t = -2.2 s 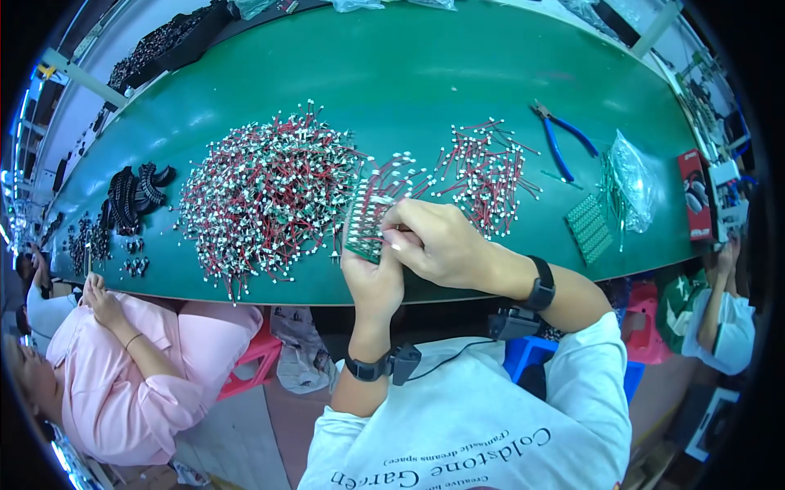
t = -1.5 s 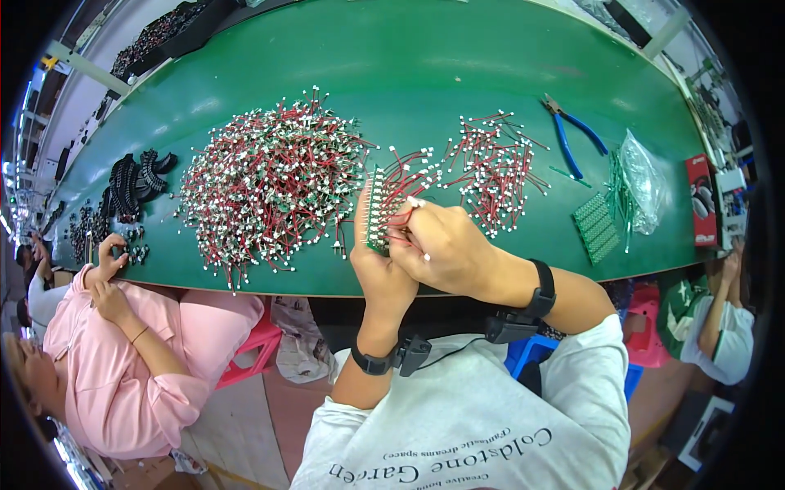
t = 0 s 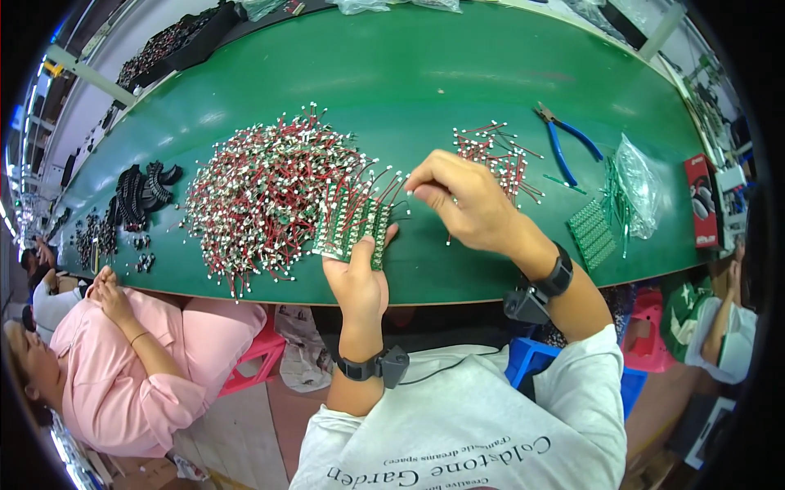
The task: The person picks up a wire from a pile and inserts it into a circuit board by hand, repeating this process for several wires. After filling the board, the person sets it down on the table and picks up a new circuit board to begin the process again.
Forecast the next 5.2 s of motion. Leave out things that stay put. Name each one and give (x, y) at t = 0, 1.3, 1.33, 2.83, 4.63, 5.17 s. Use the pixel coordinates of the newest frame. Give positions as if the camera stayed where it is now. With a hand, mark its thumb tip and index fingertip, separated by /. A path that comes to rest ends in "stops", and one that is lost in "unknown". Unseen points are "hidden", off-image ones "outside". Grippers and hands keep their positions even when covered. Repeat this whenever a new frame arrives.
red wire with white connectors: (408, 201) (384, 242) (382, 243) (375, 254) (380, 247) hidden
left hand: (370, 235)/(354, 205) (392, 239)/(365, 204) (388, 241)/(366, 208) (372, 233)/(359, 217) (394, 234)/(377, 212) (365, 232)/(344, 208)
right hand: (421, 189)/(415, 183) (388, 248)/(393, 237) (383, 249)/(389, 239) (381, 253)/(381, 242) (384, 253)/(390, 247) (440, 195)/(438, 190)

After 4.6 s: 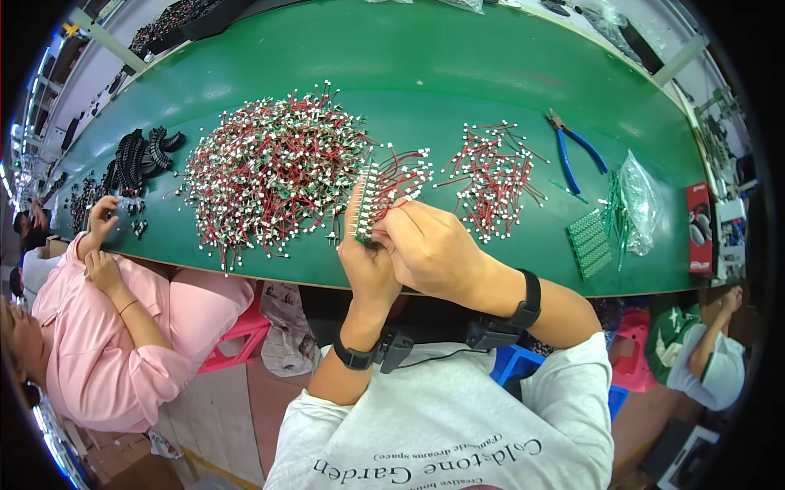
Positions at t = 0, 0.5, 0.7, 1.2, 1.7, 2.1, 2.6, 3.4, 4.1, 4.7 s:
green circuit board with red wires: (367, 205) (353, 207) (354, 206) (353, 213) (360, 208) (361, 206) (360, 209) (364, 212) (351, 211) (349, 211)
red wire with white connectors: hidden hidden (438, 165) (388, 209) (390, 209) (390, 213) (391, 216) (396, 218) hidden hidden
left hand: (394, 219)/(379, 196) (365, 215)/(347, 189) (369, 219)/(352, 186) (374, 226)/(350, 192) (383, 220)/(376, 202) (385, 217)/(382, 201) (389, 221)/(386, 205) (386, 225)/(379, 200) (365, 221)/(346, 199) (365, 219)/(346, 198)
right hand: (383, 237)/(390, 231) (444, 186)/(442, 181) (434, 163)/(436, 156) (396, 210)/(399, 202) (392, 209)/(396, 195) (397, 212)/(402, 198) (395, 219)/(405, 201) (407, 211)/(407, 192) (447, 167)/(445, 164) (419, 185)/(415, 177)

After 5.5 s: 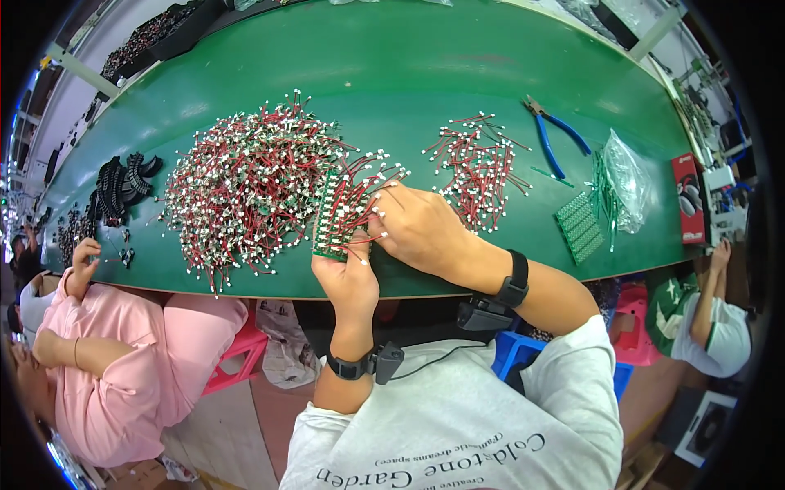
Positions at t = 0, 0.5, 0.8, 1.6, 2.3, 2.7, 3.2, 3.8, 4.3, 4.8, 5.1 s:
green circuit board with red wires: (335, 218) (333, 217) (331, 217) (338, 214) (340, 218) (335, 220) (336, 220) (343, 220) (351, 220) (349, 218) (332, 221)
red wire with white connectors: hidden hidden hidden hidden hidden (389, 194) (366, 211) (375, 220) (381, 221) (376, 214) hidden
left hand: (359, 225)/(351, 211) (361, 226)/(356, 214) (362, 228)/(355, 215) (360, 227)/(354, 212) (354, 225)/(335, 208) (351, 226)/(329, 205) (354, 227)/(339, 212) (369, 228)/(344, 199) (372, 230)/(344, 199) (376, 231)/(348, 198) (349, 229)/(334, 215)
right hand: (376, 223)/(382, 209) (382, 220)/(387, 206) (382, 221)/(387, 205) (383, 210)/(378, 194) (426, 145)/(427, 139) (401, 191)/(391, 183) (376, 214)/(376, 206) (379, 227)/(375, 212) (378, 230)/(380, 216) (393, 219)/(384, 205) (429, 161)/(428, 151)

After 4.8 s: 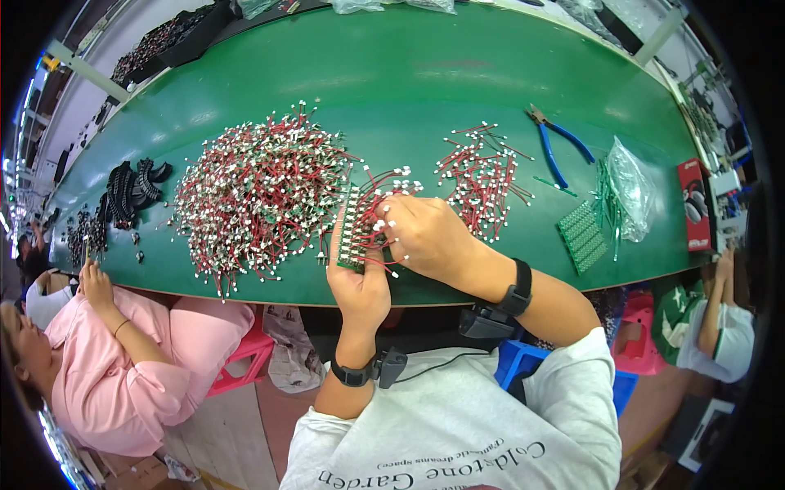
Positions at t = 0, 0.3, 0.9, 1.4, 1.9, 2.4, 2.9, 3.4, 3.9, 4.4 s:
green circuit board with red wires: (352, 228) (335, 230) (331, 232) (337, 230) (343, 229) (344, 228) (339, 235) (331, 234) stops
red wire with white connectors: hidden hidden (413, 170) (379, 213) (382, 216) (382, 221) (369, 219) hidden hidden hidden
left hand: (378, 241)/(351, 208) (351, 239)/(337, 225) (346, 238)/(322, 220) (353, 237)/(330, 216) (362, 239)/(343, 219) (364, 236)/(349, 216) (358, 233)/(343, 215) (345, 247)/(319, 220) (348, 249)/(321, 213) (350, 242)/(329, 219)
right hand: (395, 229)/(386, 215) (430, 172)/(428, 162) (423, 165)/(419, 157) (383, 223)/(387, 216) (385, 223)/(387, 214) (388, 227)/(395, 219) (383, 233)/(381, 218) (458, 121)/(461, 119) (451, 113)/(452, 106) (391, 216)/(378, 208)

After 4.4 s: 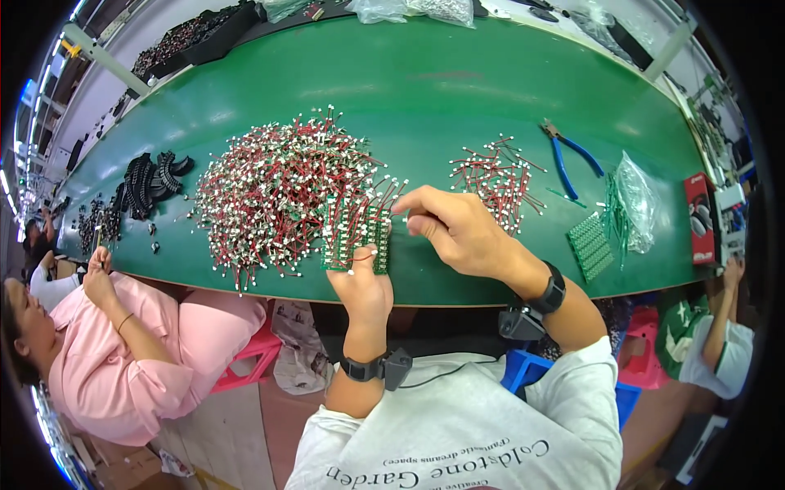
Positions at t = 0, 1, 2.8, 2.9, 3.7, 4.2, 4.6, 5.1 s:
green circuit board with red wires: (356, 236) (364, 235) (363, 237) (360, 236) (360, 233) (364, 233) (372, 228) (392, 225)
red wire with white connectors: hidden hidden (460, 178) (460, 171) (391, 231) (394, 234) (397, 231) (421, 223)
left hand: (373, 242)/(353, 220) (385, 244)/(365, 224) (380, 248)/(361, 221) (378, 248)/(361, 224) (382, 242)/(369, 220) (386, 238)/(382, 226) (397, 240)/(391, 226) (407, 248)/(384, 199)
right hand: (416, 218)/(403, 210) (395, 233)/(396, 222) (467, 147)/(470, 147) (468, 138)/(466, 139) (399, 239)/(403, 231) (394, 239)/(401, 228) (397, 238)/(398, 223) (420, 226)/(418, 217)

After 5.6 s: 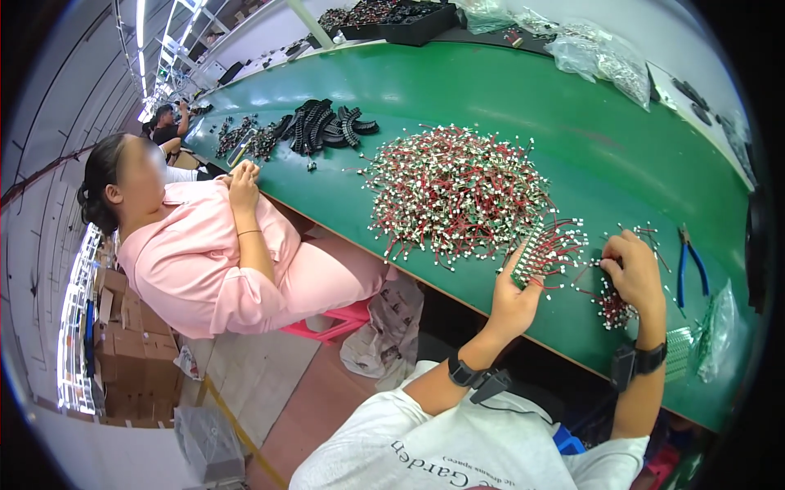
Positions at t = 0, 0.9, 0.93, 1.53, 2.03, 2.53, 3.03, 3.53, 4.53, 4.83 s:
green circuit board with red wires: (532, 255) (513, 257) (513, 255) (516, 256) (518, 257) (516, 257) (522, 256) (526, 257) stops
red wire with white connectors: hidden (611, 221) (608, 224) (594, 240) (598, 235) (590, 245) (540, 275) (546, 275) (549, 275) (553, 274)
left hand: (542, 273)/(536, 238) (522, 274)/(517, 247) (520, 274)/(514, 244) (525, 269)/(517, 241) (528, 269)/(521, 248) (527, 269)/(521, 242) (535, 282)/(534, 250) (542, 288)/(541, 262) (538, 293)/(539, 249) (538, 294)/(538, 245)
right hand: (608, 268)/(614, 254) (619, 228)/(612, 221) (617, 231)/(610, 225) (597, 247)/(594, 233) (608, 234)/(601, 229) (597, 249)/(593, 244) (541, 280)/(546, 274) (540, 282)/(549, 270) (544, 284)/(553, 279) (552, 281)/(559, 277)

